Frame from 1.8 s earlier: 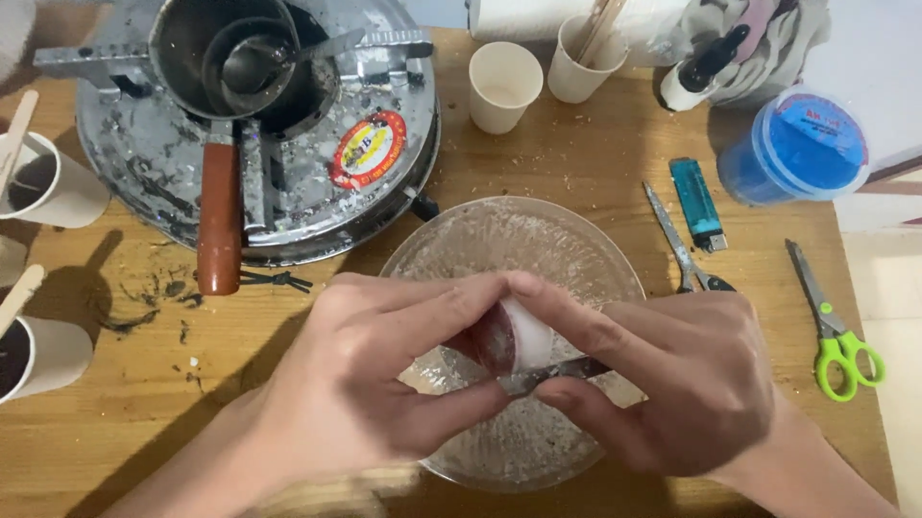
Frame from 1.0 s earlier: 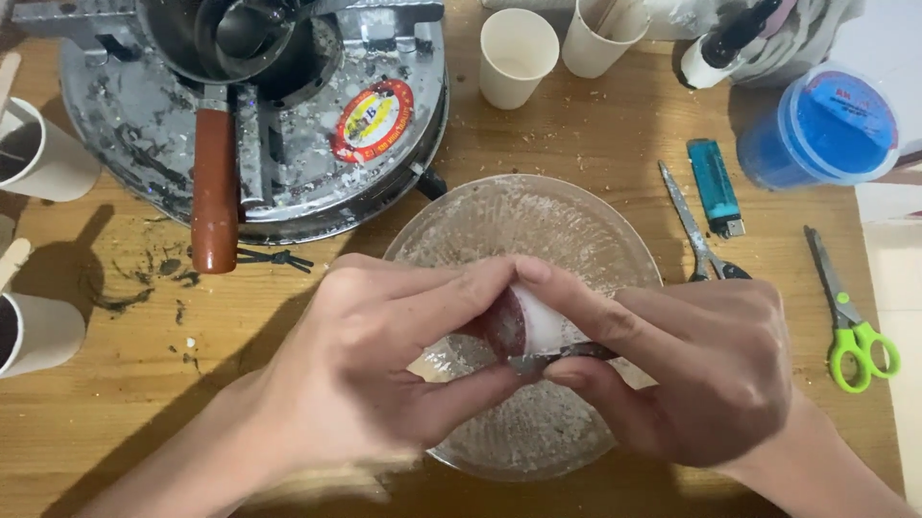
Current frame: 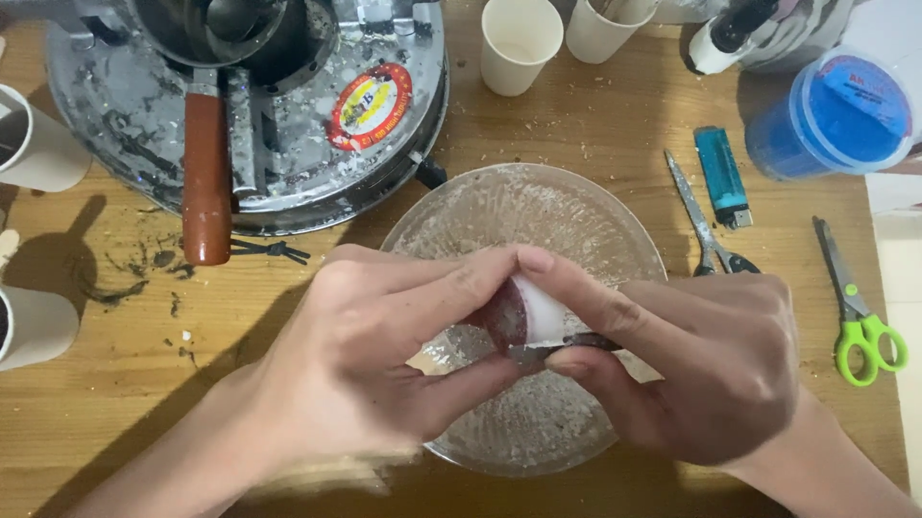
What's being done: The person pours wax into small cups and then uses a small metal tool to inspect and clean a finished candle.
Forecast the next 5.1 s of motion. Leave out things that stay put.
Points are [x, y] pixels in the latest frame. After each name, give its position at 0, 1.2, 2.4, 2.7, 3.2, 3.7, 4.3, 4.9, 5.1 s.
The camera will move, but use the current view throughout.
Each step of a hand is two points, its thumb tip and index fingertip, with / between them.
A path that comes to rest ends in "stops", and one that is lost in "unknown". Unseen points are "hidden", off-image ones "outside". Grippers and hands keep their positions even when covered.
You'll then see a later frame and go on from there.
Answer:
right hand: [557, 351]/[542, 263] [557, 348]/[544, 264] [562, 345]/[546, 265] [559, 343]/[547, 264] [563, 340]/[547, 265] [575, 364]/[553, 263] [558, 363]/[549, 257] [560, 352]/[547, 258] [560, 350]/[547, 259]

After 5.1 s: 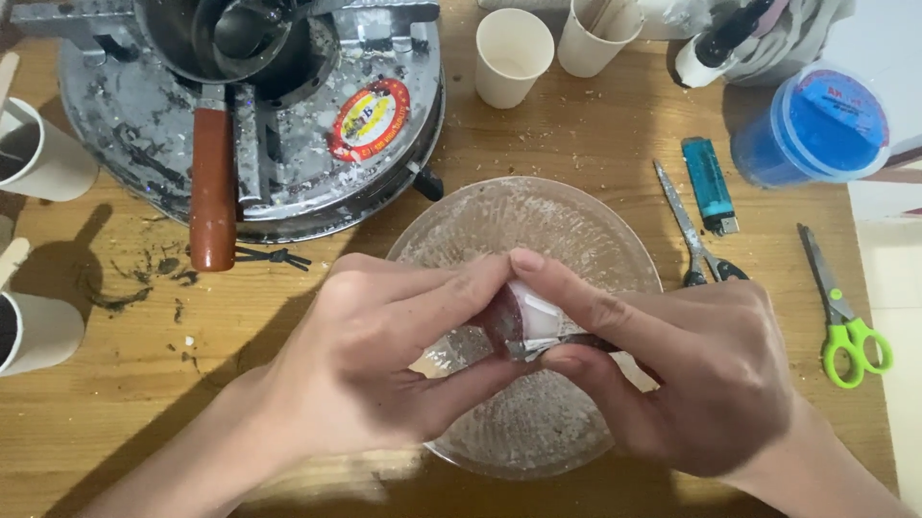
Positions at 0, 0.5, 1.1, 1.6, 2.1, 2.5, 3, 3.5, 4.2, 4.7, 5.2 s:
small metal blade tool: [571, 342] [570, 340] [566, 333] [562, 329] [554, 327] [554, 321] [577, 355] [574, 348] [554, 328] [548, 314] [588, 346]
left hand: [533, 366]/[512, 268] [538, 367]/[514, 268] [539, 362]/[523, 259] [537, 360]/[516, 263] [540, 362]/[519, 270] [543, 370]/[524, 269] [533, 355]/[531, 256] [540, 367]/[516, 275] [543, 367]/[522, 281] [545, 357]/[519, 293] [548, 372]/[531, 263]
right hand: [551, 353]/[538, 266] [555, 350]/[538, 266] [554, 341]/[538, 265] [556, 338]/[538, 265] [561, 330]/[536, 271] [575, 332]/[546, 272] [558, 372]/[551, 268] [556, 357]/[542, 269] [566, 328]/[536, 273] [562, 318]/[536, 268] [570, 367]/[557, 263]

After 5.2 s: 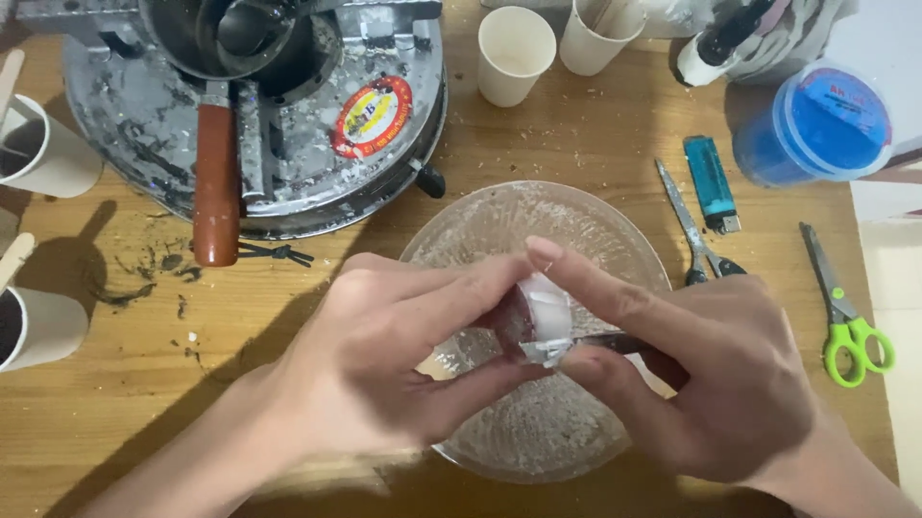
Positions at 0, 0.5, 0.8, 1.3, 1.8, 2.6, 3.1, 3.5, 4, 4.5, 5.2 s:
small metal blade tool: [588, 344] [557, 333] [553, 325] [546, 319] [559, 333] [551, 318] [558, 310] [622, 327] [585, 341] [578, 312] [583, 356]
left hand: [547, 369]/[531, 261] [544, 367]/[520, 279] [547, 358]/[524, 279] [542, 359]/[521, 274] [548, 362]/[526, 284] [543, 353]/[522, 280] [551, 358]/[534, 287] [549, 370]/[537, 269] [547, 366]/[526, 270] [557, 378]/[549, 285] [546, 360]/[523, 272]
right hand: [570, 365]/[557, 261] [568, 339]/[545, 270] [565, 331]/[543, 268] [563, 329]/[540, 269] [568, 337]/[546, 273] [563, 327]/[542, 272] [576, 322]/[548, 266] [590, 352]/[581, 241] [562, 356]/[550, 263] [596, 325]/[562, 253] [570, 373]/[550, 264]

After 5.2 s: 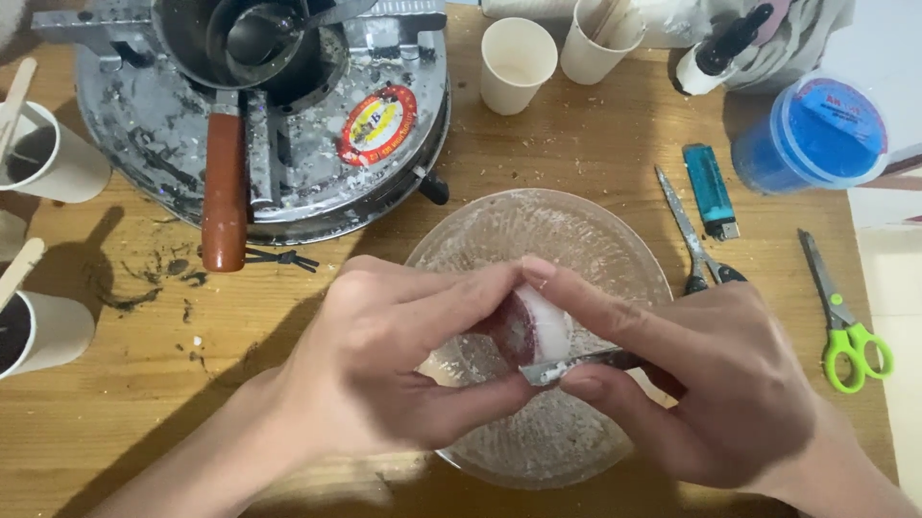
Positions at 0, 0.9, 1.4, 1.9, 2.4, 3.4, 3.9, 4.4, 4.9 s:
small red and white candle: [532, 327] [525, 321] [527, 324] [538, 338] [531, 309] [517, 312] stops
small metal blade tool: [585, 363] [578, 352] [579, 353] [568, 343] [598, 336] [566, 353] [560, 350] stops
left hand: [548, 366]/[526, 279] [549, 372]/[526, 271] [550, 374]/[523, 282] [562, 379]/[548, 297] [558, 359]/[540, 268] [522, 360]/[521, 268] [525, 360]/[516, 267] [525, 361]/[516, 271] [536, 368]/[518, 297]
right hand: [571, 379]/[552, 271] [560, 364]/[547, 276] [564, 362]/[547, 275] [586, 351]/[553, 281] [591, 361]/[586, 282] [579, 360]/[604, 345] [574, 356]/[602, 349] [568, 356]/[602, 353] [572, 344]/[610, 350]

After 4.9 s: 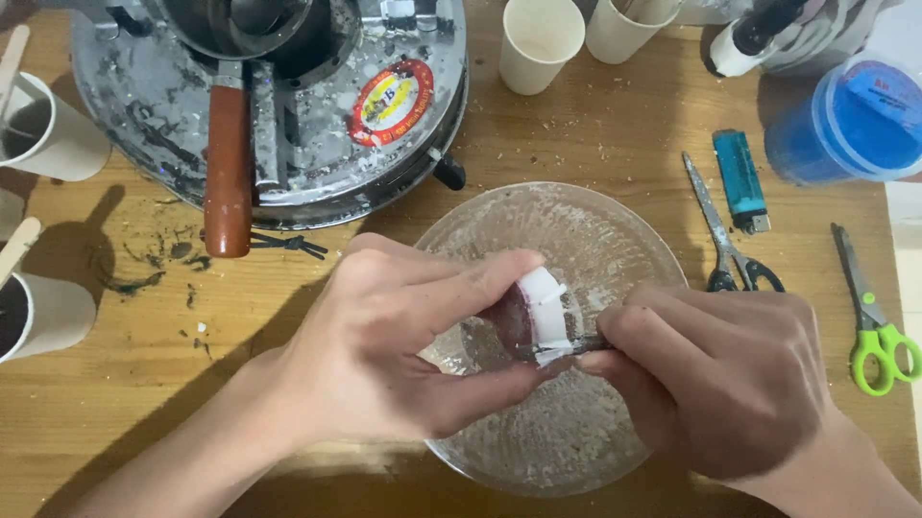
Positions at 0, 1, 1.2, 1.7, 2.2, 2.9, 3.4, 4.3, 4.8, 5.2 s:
small red and white candle: [532, 311] [560, 334] [558, 325] [554, 328] [541, 336] [541, 334] [541, 333] [538, 331] [547, 334] [547, 326]
small metal blade tool: [578, 345] [668, 355] [638, 376] [614, 376] [591, 377] [579, 372] [577, 371] [577, 370] [594, 382] [592, 366]
left hand: [558, 369]/[543, 294] [575, 377]/[573, 269] [567, 361]/[573, 264] [559, 385]/[566, 265] [553, 395]/[562, 297] [553, 391]/[553, 281] [553, 388]/[552, 279] [558, 385]/[555, 310] [568, 401]/[557, 276] [568, 378]/[556, 301]
right hand: [597, 343]/[635, 350] [648, 385]/[636, 290] [590, 399]/[603, 272] [556, 394]/[591, 260] [554, 383]/[551, 289] [557, 377]/[547, 297] [555, 376]/[549, 298] [555, 386]/[549, 295] [576, 398]/[560, 296] [573, 377]/[559, 289]

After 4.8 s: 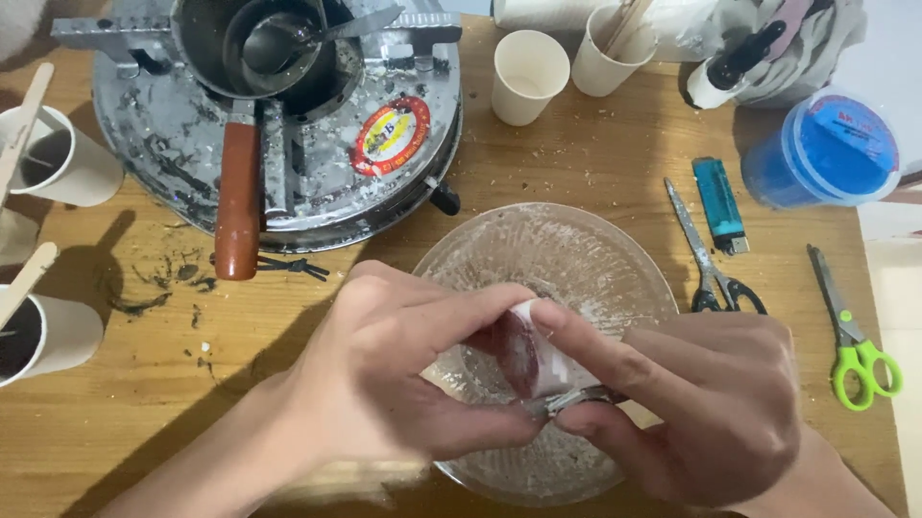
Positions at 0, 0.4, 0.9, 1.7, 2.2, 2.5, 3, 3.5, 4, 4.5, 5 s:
small metal blade tool: [581, 396] [579, 381] [577, 385] [557, 384] [551, 384] [577, 385] [573, 378] [587, 393] [582, 387] [577, 386] [571, 388]
left hand: [557, 414]/[543, 297] [556, 393]/[544, 321] [550, 390]/[544, 341] [551, 384]/[528, 344] [552, 392]/[524, 348] [553, 391]/[531, 340] [546, 389]/[516, 355] [543, 392]/[563, 299] [544, 387]/[549, 338] [541, 376]/[544, 338] [543, 379]/[533, 353]
right hand: [564, 412]/[548, 316] [562, 392]/[547, 309] [557, 394]/[542, 309] [558, 385]/[540, 315] [558, 385]/[538, 314] [556, 395]/[544, 303] [561, 388]/[547, 304] [557, 411]/[557, 302] [550, 401]/[547, 302] stops

